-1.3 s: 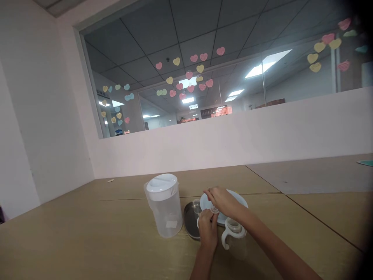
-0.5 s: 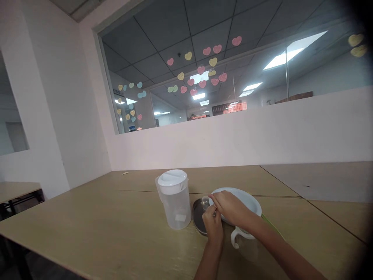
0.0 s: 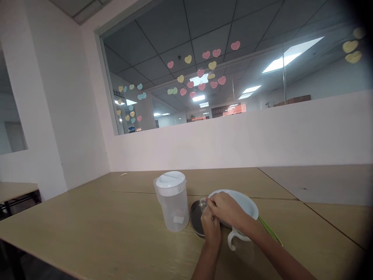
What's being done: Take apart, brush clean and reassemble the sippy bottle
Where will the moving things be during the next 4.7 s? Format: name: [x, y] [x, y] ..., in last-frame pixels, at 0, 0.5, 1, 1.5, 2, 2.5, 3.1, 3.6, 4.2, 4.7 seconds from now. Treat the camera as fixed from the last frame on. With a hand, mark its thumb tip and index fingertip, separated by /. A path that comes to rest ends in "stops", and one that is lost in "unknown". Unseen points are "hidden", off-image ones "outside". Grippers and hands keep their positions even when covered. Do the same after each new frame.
thin wire straw brush: hidden hidden [221, 199] [230, 184] [232, 199] hidden hidden [225, 209] stops
clear straw with valve disc: hidden hidden [228, 209] [227, 214] [225, 212] [215, 206] [225, 208] [236, 210] [241, 217] [242, 226]
white collar with nipple: [205, 221] [205, 221] [205, 221] [205, 221] [205, 221] hidden hidden hidden [202, 206] [216, 202]
left hand: [215, 210]/[219, 205] [220, 211]/[226, 214] [227, 211]/[232, 215] [228, 214]/[233, 217] [228, 214]/[231, 217] [220, 209]/[224, 206] [208, 218]/[209, 210] [208, 219]/[207, 209] [200, 205]/[200, 202] [212, 211]/[213, 208]
right hand: [209, 197]/[214, 211] [214, 193]/[218, 204] [226, 179]/[241, 195] [250, 166]/[263, 183] [246, 191]/[248, 198] [219, 208]/[218, 212] [233, 216]/[230, 218] [227, 201]/[225, 197] [236, 206]/[226, 197] [233, 222]/[222, 201]

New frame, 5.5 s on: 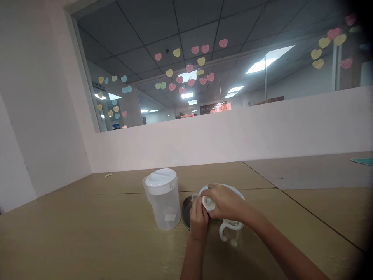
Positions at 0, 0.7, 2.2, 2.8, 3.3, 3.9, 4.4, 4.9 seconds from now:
white collar with nipple: [208, 203] [227, 182] [231, 212] [229, 212] [232, 214] stops
left hand: [203, 206]/[203, 197] [209, 206]/[206, 193] [236, 228]/[223, 212] [231, 224]/[227, 213] [240, 227]/[230, 208] [241, 227]/[230, 208] [239, 225]/[230, 214] [239, 225]/[230, 215]
right hand: [210, 211]/[207, 205] [227, 190]/[223, 181] [239, 210]/[236, 210] [234, 232]/[225, 227] [238, 210]/[236, 204] [237, 209]/[234, 202] [236, 216]/[232, 207] [238, 214]/[234, 206]

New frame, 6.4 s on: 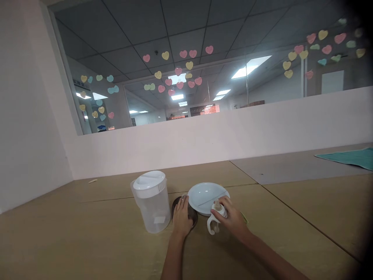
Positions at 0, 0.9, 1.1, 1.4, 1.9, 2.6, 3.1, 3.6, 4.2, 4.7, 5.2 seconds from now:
clear dome cap: hidden [183, 203] [183, 204] [198, 205] [217, 206] [219, 209] [218, 208] [217, 207] [218, 206] [228, 208] [225, 196]
left hand: [186, 219]/[188, 197] [188, 213]/[185, 200] [184, 211]/[184, 204] [202, 207]/[196, 199] [219, 218]/[217, 201] [220, 219]/[215, 202] [219, 220]/[214, 201] [224, 222]/[218, 212] [224, 221]/[216, 213] [224, 223]/[216, 211] [224, 224]/[212, 207]
right hand: [213, 209]/[215, 206] [214, 210]/[215, 207] [214, 210]/[215, 207] [214, 211]/[216, 198] [217, 213]/[220, 195] [215, 214]/[216, 199] [215, 213]/[216, 199] [220, 216]/[217, 200] [220, 211]/[217, 199] [225, 214]/[226, 199] [225, 203]/[229, 190]

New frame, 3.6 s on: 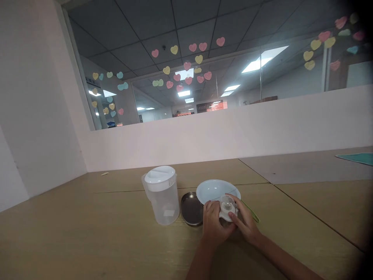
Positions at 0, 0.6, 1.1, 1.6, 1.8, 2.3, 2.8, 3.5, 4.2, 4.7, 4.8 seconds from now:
white collar with nipple: [227, 210] [228, 209] [226, 208] [228, 208] [227, 208] [227, 208] [227, 208] [227, 207] [228, 207] [238, 194] [238, 191]
clear dome cap: [228, 203] [229, 202] [240, 204] [236, 193] [234, 195] [234, 195] [229, 195] [214, 194] stops
left hand: [234, 218]/[228, 208] [235, 217]/[227, 209] [235, 219]/[227, 207] [234, 220]/[222, 203] [235, 220]/[223, 205] [234, 220]/[222, 204] [233, 219]/[223, 205] [233, 217]/[222, 199] stops
right hand: [230, 212]/[227, 196] [230, 208]/[227, 195] [236, 211]/[238, 195] [236, 200]/[240, 187] [235, 200]/[238, 187] [235, 199]/[237, 187] [233, 199]/[229, 193] [229, 209]/[225, 198] [237, 202]/[233, 190] [232, 197]/[230, 188] [235, 193]/[231, 185]

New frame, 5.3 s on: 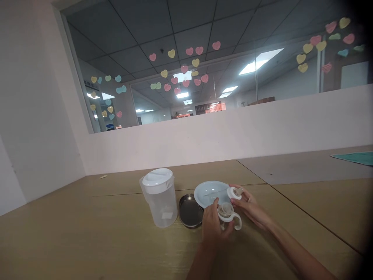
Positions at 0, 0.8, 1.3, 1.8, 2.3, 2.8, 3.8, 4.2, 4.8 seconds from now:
clear straw with valve disc: [226, 208] [236, 197] [235, 190] [230, 199] [230, 200] [230, 202] hidden hidden hidden
white collar with nipple: [234, 193] [244, 190] [245, 186] [234, 194] [234, 194] [236, 192] [235, 193] hidden hidden
right hand: [232, 199]/[228, 188] [242, 195]/[241, 183] [241, 189]/[244, 181] [228, 197]/[229, 188] [230, 197]/[232, 193] [235, 196]/[234, 192] [237, 201]/[225, 192] [232, 204]/[224, 198] [227, 201]/[225, 200]

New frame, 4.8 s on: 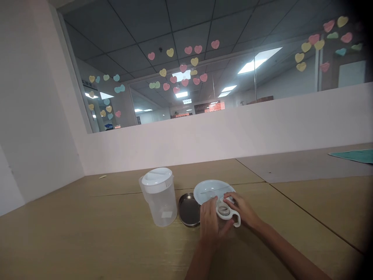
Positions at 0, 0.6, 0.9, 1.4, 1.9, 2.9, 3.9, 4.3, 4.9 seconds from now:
translucent pitcher with white lid: [160, 197] [158, 197] [159, 196] [170, 190] [175, 187] [176, 186] [161, 193] stops
green brush with yellow sponge head: [247, 211] [247, 211] [247, 211] [247, 211] [247, 211] hidden [241, 203] [242, 197] [243, 179]
left hand: [230, 219]/[217, 198] [176, 197]/[149, 205] [172, 199]/[147, 204] [174, 198]/[159, 194] [178, 199]/[166, 192] [181, 199]/[161, 194] [174, 198]/[149, 201] [192, 195]/[183, 186] [209, 198]/[211, 196]
right hand: [226, 199]/[224, 198] [231, 196]/[225, 196] [231, 209]/[225, 205] [224, 214]/[221, 205] [222, 212]/[220, 205] [226, 211]/[223, 202] [242, 205]/[242, 200] [250, 207]/[244, 206] [253, 191]/[247, 184]

